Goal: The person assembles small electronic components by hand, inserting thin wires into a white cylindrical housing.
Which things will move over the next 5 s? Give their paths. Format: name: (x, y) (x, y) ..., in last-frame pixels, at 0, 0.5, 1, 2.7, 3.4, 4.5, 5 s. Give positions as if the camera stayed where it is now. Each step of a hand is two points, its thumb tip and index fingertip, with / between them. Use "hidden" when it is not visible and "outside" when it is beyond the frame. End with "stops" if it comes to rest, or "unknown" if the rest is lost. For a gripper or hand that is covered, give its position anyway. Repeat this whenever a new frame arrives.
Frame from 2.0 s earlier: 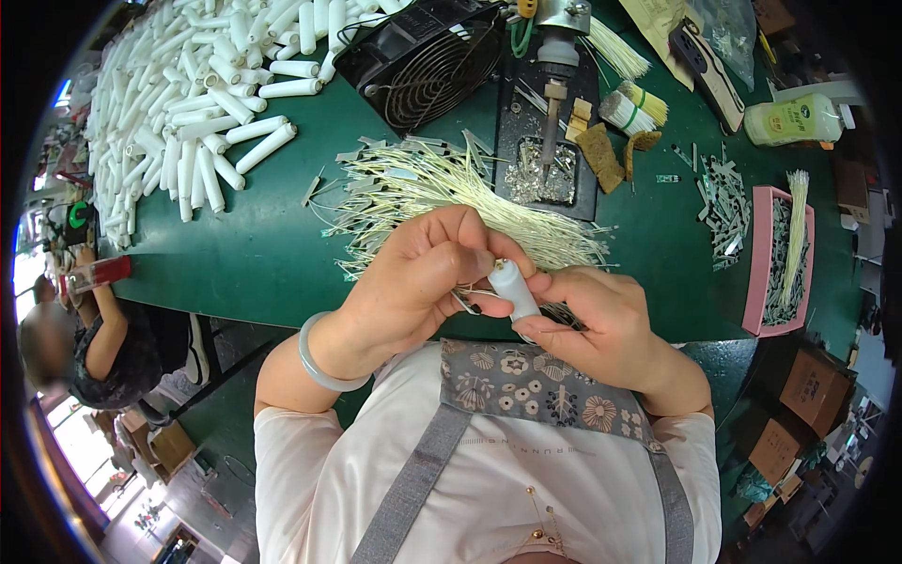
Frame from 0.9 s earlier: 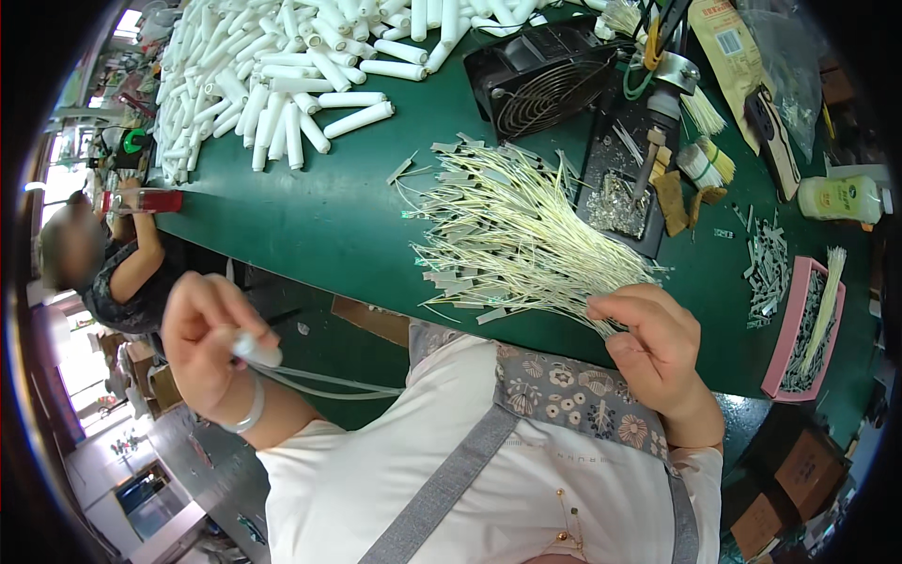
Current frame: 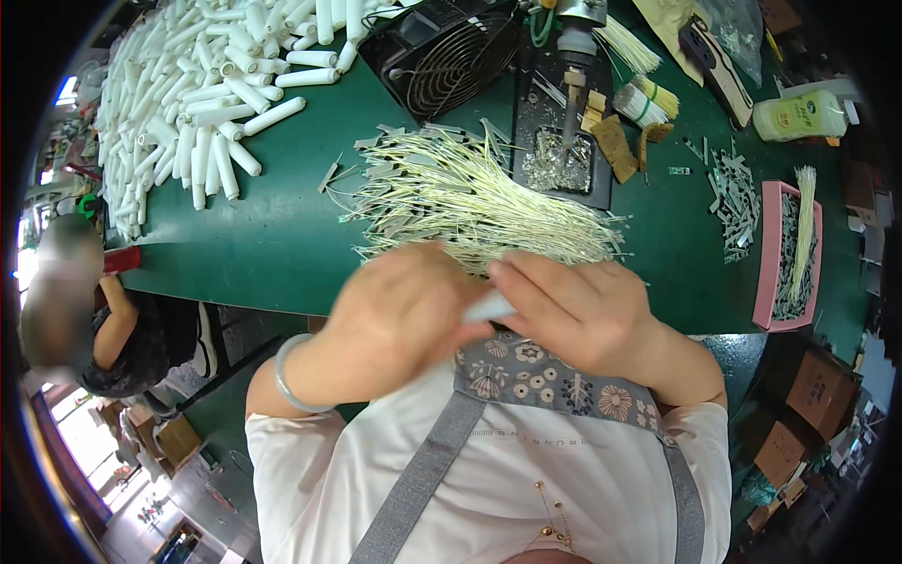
white cylindrical housing: (490, 306) (543, 242) (552, 273) (580, 279) (561, 258) (546, 246) (548, 238)
thin wire lead with small circuit board: hidden hidden (422, 291) (533, 271) (532, 262) (526, 227) (530, 212)
thin silver solder wire: hidden hidden hidden (577, 301) (570, 302) (584, 217) (583, 198)
left hand: (460, 317)/(472, 277) (434, 192)/(437, 184) (401, 277)/(400, 258) (522, 264)/(524, 255) (533, 240)/(528, 236) (528, 203)/(526, 202) (534, 190)/(529, 191)
right hand: (531, 305)/(517, 271) (553, 263)/(546, 209) (557, 278)/(546, 241) (551, 275)/(559, 264) (539, 285)/(573, 260) (585, 225)/(596, 215) (588, 202)/(591, 197)

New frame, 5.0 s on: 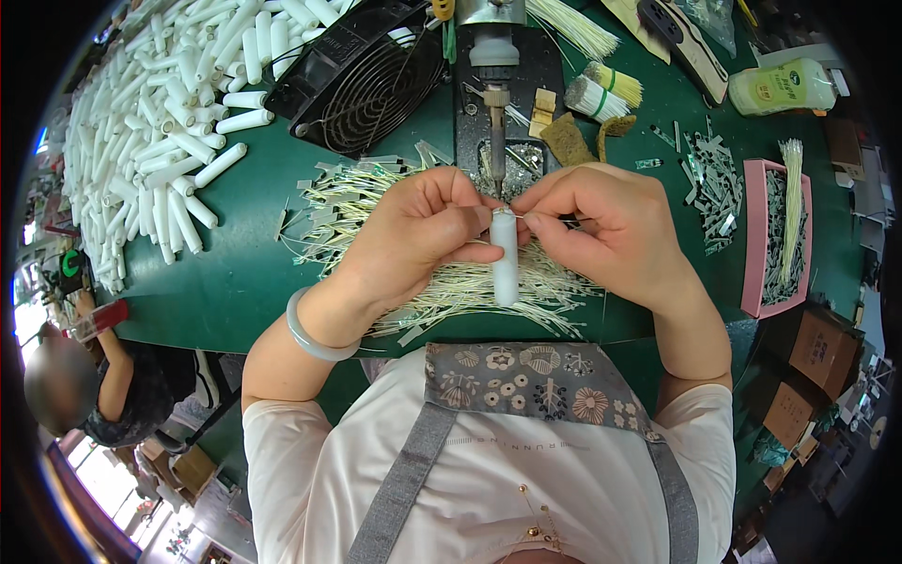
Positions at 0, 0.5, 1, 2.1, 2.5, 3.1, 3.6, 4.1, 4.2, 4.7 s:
white cylindrical housing: (505, 258) (502, 249) (495, 255) (491, 266) (496, 270) (506, 268) (509, 256) (509, 245) stops
thin wire lead with small circuit board: (476, 241) (474, 233) (469, 239) (441, 259) (468, 274) (470, 264) (477, 248) (478, 238) stops
thin silver solder wire: (533, 217) (529, 207) hidden (527, 300) (527, 308) (553, 301) (533, 230) (526, 211) stops
left hand: (478, 215)/(472, 219) (477, 205)/(478, 205) (468, 213)/(468, 214) (474, 255)/(470, 248) (469, 245)/(458, 251) (473, 239)/(466, 243) (478, 226)/(473, 227) (476, 212)/(472, 216) stops
right hand: (539, 222)/(541, 215) (530, 215)/(540, 205) (532, 254)/(551, 236) (508, 284)/(528, 265) (500, 301)/(529, 286) (534, 297)/(557, 273) (535, 235)/(544, 222) (530, 218)/(547, 207) (532, 213)/(545, 203) (527, 210)/(547, 203)

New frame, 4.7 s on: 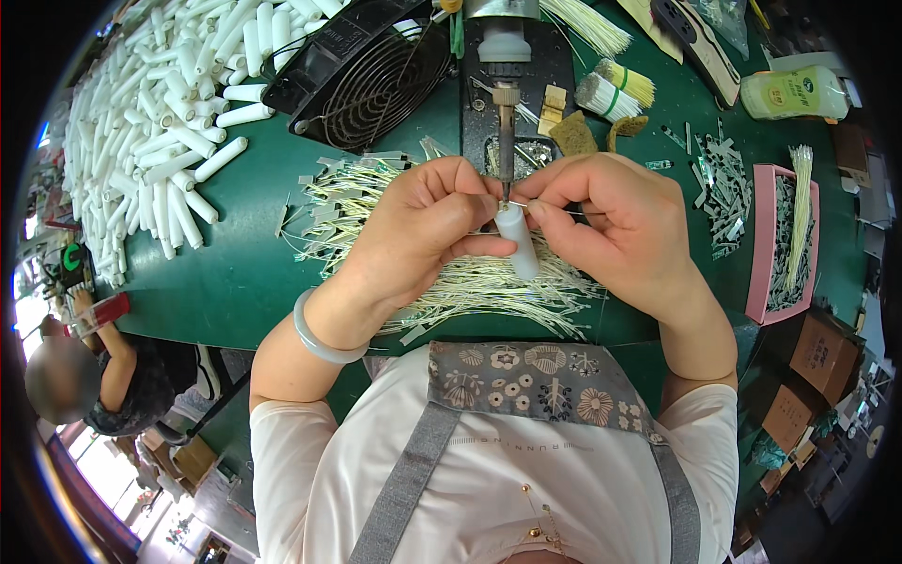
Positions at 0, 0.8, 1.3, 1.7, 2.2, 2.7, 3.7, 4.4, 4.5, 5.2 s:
white cylindrical housing: (517, 241) (504, 284) (490, 291) (233, 409) hidden hidden hidden hidden hidden hidden
white cylindrical housing: (220, 159) (220, 159) (220, 159) (220, 159) (227, 157) (499, 300) (514, 299) (484, 280) (483, 280) (474, 272)
thin wire lead with small circuit board: (483, 233) (463, 277) (448, 291) (273, 378) hidden hidden hidden hidden hidden hidden
thin silver solder wire: (536, 207) (562, 307) (538, 335) (562, 310) (561, 330) (517, 334) hidden hidden hidden hidden
left hand: (481, 208)/(478, 212) (465, 243)/(460, 250) (450, 235)/(444, 256) (226, 376)/(215, 366) (225, 167)/(220, 144) (417, 278)/(421, 243) (325, 239)/(313, 221) (317, 266)/(311, 251) (318, 261)/(312, 245) (331, 259)/(327, 246)
right hand: (534, 211)/(555, 204) (524, 297)/(551, 269) (503, 330)/(533, 315) (538, 322)/(556, 305) (533, 316)/(530, 293) (503, 320)/(489, 269) (504, 305)/(495, 260) (495, 286)/(483, 266) (494, 286)/(482, 265) (483, 287)/(469, 242)

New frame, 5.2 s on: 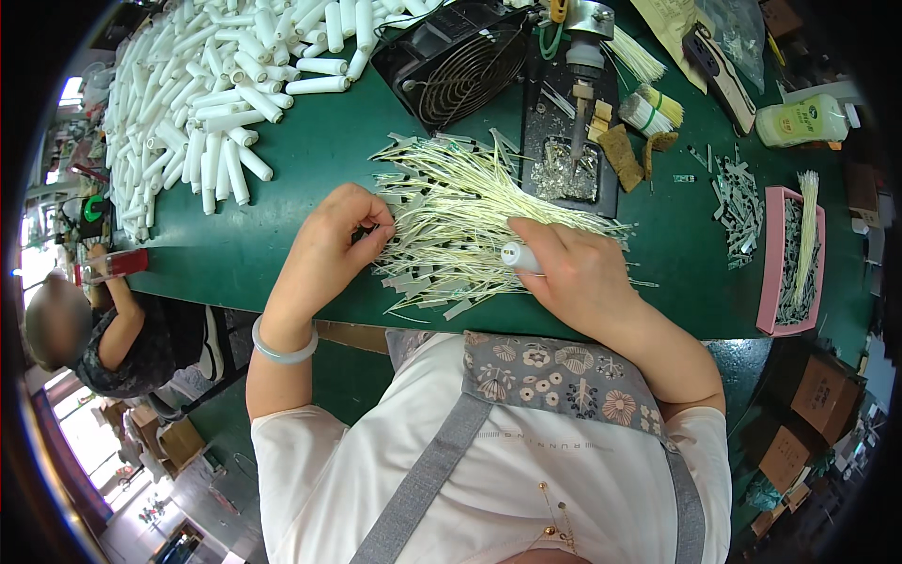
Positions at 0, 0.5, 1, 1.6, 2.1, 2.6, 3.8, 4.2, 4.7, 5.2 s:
white cylindrical housing: (521, 257) (518, 260) (515, 261) (590, 245) (652, 248) (621, 239) (568, 263) (567, 250) (562, 243) (562, 232)
thin wire lead with small circuit board: hidden (368, 230) (356, 233) (322, 315) (513, 241) (560, 233) (534, 252) (522, 232) (516, 220) (518, 212)
thin silver solder wire: hidden hidden hidden (582, 262) (620, 266) (594, 261) (582, 288) (578, 301) (584, 262) (590, 218)
left hand: (383, 232)/(381, 218) (370, 231)/(363, 222) (341, 217)/(343, 208) (207, 275)/(218, 279) (469, 242)/(474, 210) (540, 252)/(546, 232) (551, 234)/(544, 230) (544, 218)/(536, 223) (540, 208)/(533, 214) (539, 199)/(536, 201)
right hand: (524, 276)/(520, 228) (526, 278)/(513, 228) (523, 281)/(510, 225) (565, 257)/(576, 230) (597, 247)/(608, 219) (571, 249)/(577, 229) (556, 284)/(585, 255) (551, 287)/(580, 262) (593, 283)/(610, 269) (587, 222)/(597, 215)

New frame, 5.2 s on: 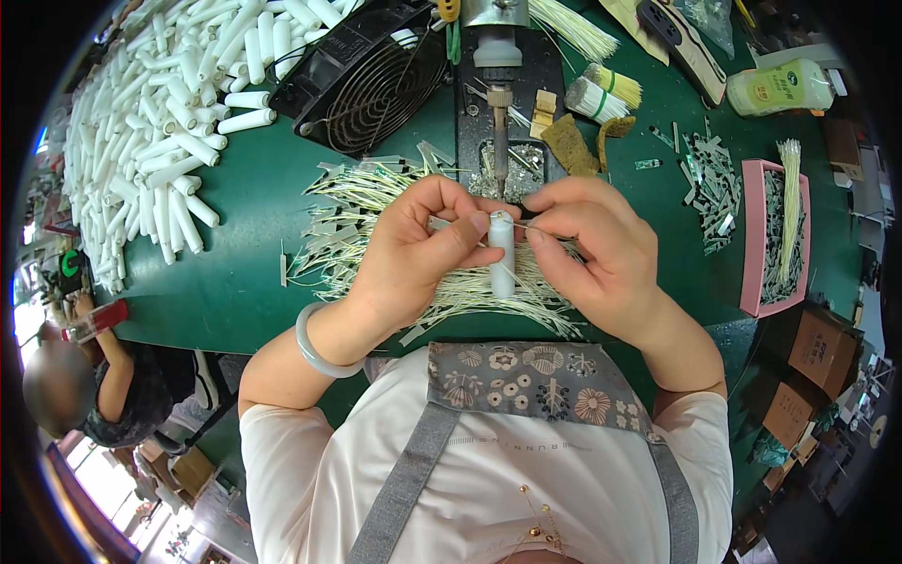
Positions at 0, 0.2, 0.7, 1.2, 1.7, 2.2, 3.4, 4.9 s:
white cylindrical housing: (502, 254) (502, 248) (505, 242) (497, 255) (503, 290) (509, 288) (503, 288) (503, 322)
thin wire lead with small circuit board: (458, 231) (464, 228) (464, 221) (455, 231) (461, 293) (458, 313) (452, 295) (481, 302)
thin silver solder wire: (536, 230) (533, 220) (527, 206) (541, 242) hidden hidden hidden (534, 333)
left hand: (480, 214)/(476, 216) (480, 207)/(477, 211) (481, 199)/(478, 203) (476, 214)/(470, 217) (460, 256)/(470, 243) (468, 307)/(478, 288) (453, 275)/(457, 257) (486, 294)/(475, 286)
right hand: (535, 234)/(543, 228) (532, 229)/(540, 223) (536, 217)/(548, 214) (533, 246)/(566, 239) (525, 301)/(556, 304) (541, 297)/(564, 313) (531, 302)/(550, 308) (510, 335)/(528, 315)

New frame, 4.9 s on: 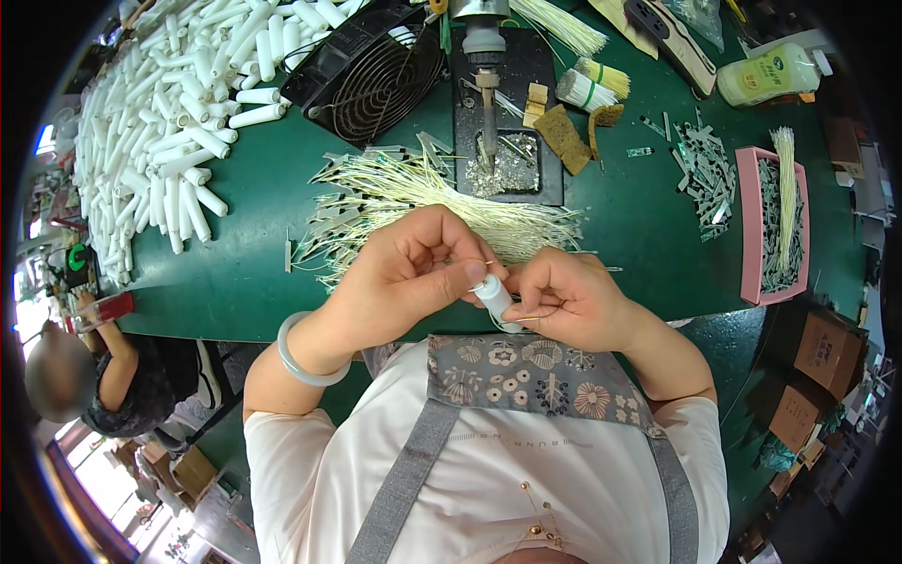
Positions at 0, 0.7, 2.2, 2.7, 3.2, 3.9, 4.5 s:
white cylindrical housing: (498, 302) (502, 278) (509, 228) (511, 222) (506, 235) (481, 267) (240, 431)
thin wire lead with small circuit board: (475, 279) (453, 293) (464, 227) (462, 222) (457, 235) (424, 277) (231, 383)
thin silver solder wire: (530, 316) (533, 300) (525, 190) (521, 183) (554, 237) (517, 307) (544, 297)
left hand: (480, 271)/(469, 264) (472, 264)/(460, 259) (478, 196)/(467, 199) (472, 191)/(469, 190) (474, 204)/(458, 207) (445, 239)/(430, 245) (236, 425)/(228, 392)
right hand: (506, 318)/(524, 297) (511, 300)/(544, 279) (532, 198)/(538, 188) (526, 189)/(534, 181) (542, 241)/(572, 227) (498, 301)/(538, 294) (518, 312)/(536, 295)

